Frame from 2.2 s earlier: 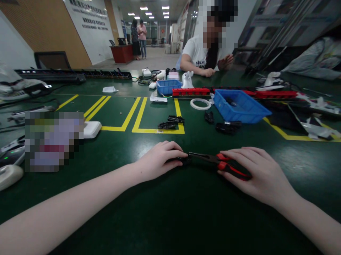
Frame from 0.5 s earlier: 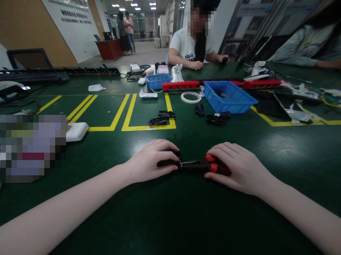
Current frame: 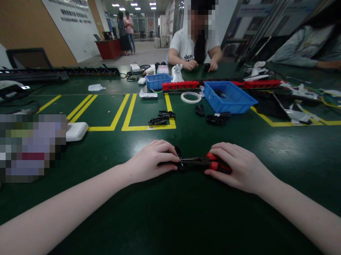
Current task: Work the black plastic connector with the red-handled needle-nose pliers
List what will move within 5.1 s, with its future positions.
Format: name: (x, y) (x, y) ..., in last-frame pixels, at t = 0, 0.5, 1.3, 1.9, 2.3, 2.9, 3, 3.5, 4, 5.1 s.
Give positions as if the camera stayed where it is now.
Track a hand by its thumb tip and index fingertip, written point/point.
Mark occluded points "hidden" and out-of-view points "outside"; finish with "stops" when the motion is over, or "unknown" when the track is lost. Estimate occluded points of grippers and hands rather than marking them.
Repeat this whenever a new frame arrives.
left hand: (173, 166)/(179, 163) (173, 166)/(181, 163) (173, 167)/(183, 155) (173, 164)/(181, 147) (172, 164)/(178, 155) (172, 163)/(182, 155) (171, 163)/(182, 156) (171, 163)/(182, 154) (171, 163)/(180, 154) (175, 165)/(179, 151)

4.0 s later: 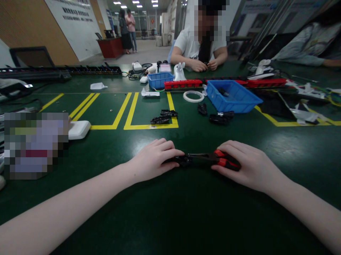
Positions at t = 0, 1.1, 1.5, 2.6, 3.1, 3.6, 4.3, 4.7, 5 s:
left hand: (174, 163)/(183, 154) (178, 164)/(182, 150) (178, 166)/(184, 156) stops

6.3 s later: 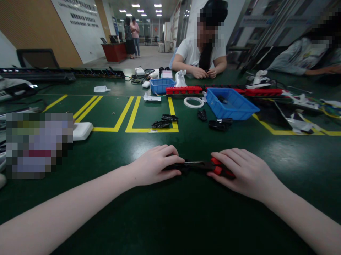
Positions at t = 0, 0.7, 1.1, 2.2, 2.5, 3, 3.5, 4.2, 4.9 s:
right hand: (212, 170)/(211, 157) (212, 172)/(213, 163) (213, 171)/(214, 162) (214, 170)/(215, 161) (214, 169)/(216, 160) (213, 171)/(214, 162) (212, 172)/(213, 163) (211, 172)/(212, 164) (210, 173)/(211, 164)

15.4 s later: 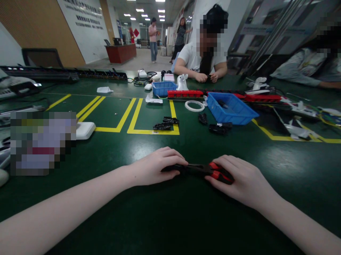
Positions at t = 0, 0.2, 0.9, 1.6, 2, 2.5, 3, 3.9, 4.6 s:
left hand: (176, 172)/(188, 166) (176, 171)/(189, 165) (178, 173)/(190, 161) (179, 172)/(186, 158) (178, 171)/(187, 158) (180, 172)/(187, 159) (178, 174)/(187, 158) (180, 171)/(188, 160) (179, 171)/(191, 162)

